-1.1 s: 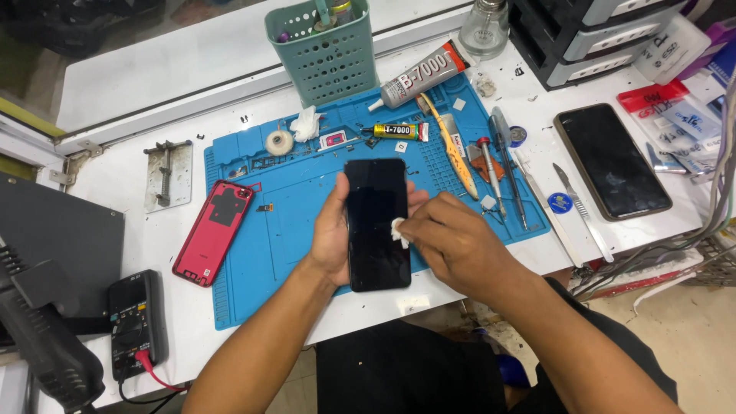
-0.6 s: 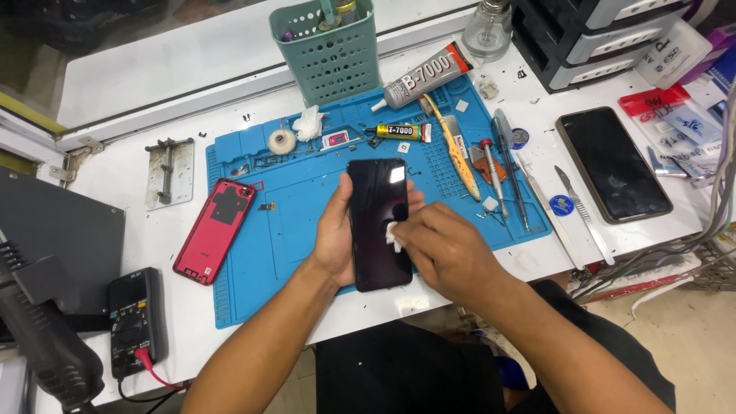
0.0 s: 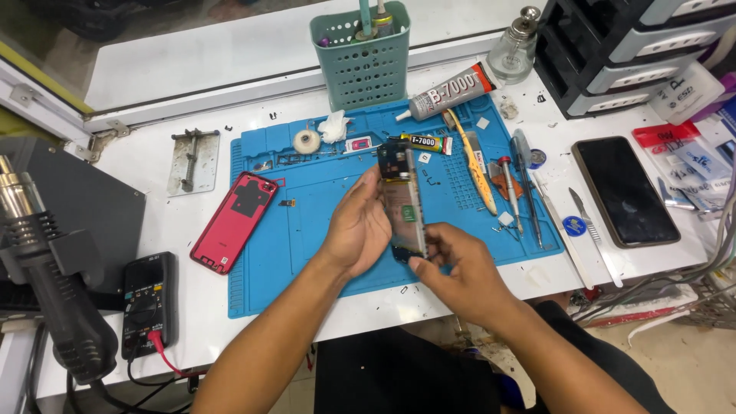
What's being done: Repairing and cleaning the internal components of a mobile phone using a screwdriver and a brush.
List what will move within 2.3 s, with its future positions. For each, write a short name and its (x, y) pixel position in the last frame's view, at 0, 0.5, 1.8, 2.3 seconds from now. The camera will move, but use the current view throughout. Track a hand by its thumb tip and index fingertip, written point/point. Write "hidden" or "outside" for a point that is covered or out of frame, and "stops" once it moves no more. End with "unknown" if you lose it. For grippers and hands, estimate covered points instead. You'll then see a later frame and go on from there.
black smartphone with back cover removed: (401, 202) (394, 212) (392, 216) (390, 217)
left hand: (373, 172)/(401, 162) (401, 183)/(393, 180) (405, 194)/(394, 183) (401, 191)/(388, 181)
right hand: (413, 263)/(414, 242) (417, 259)/(404, 242) (407, 265)/(395, 249) (406, 264)/(392, 248)

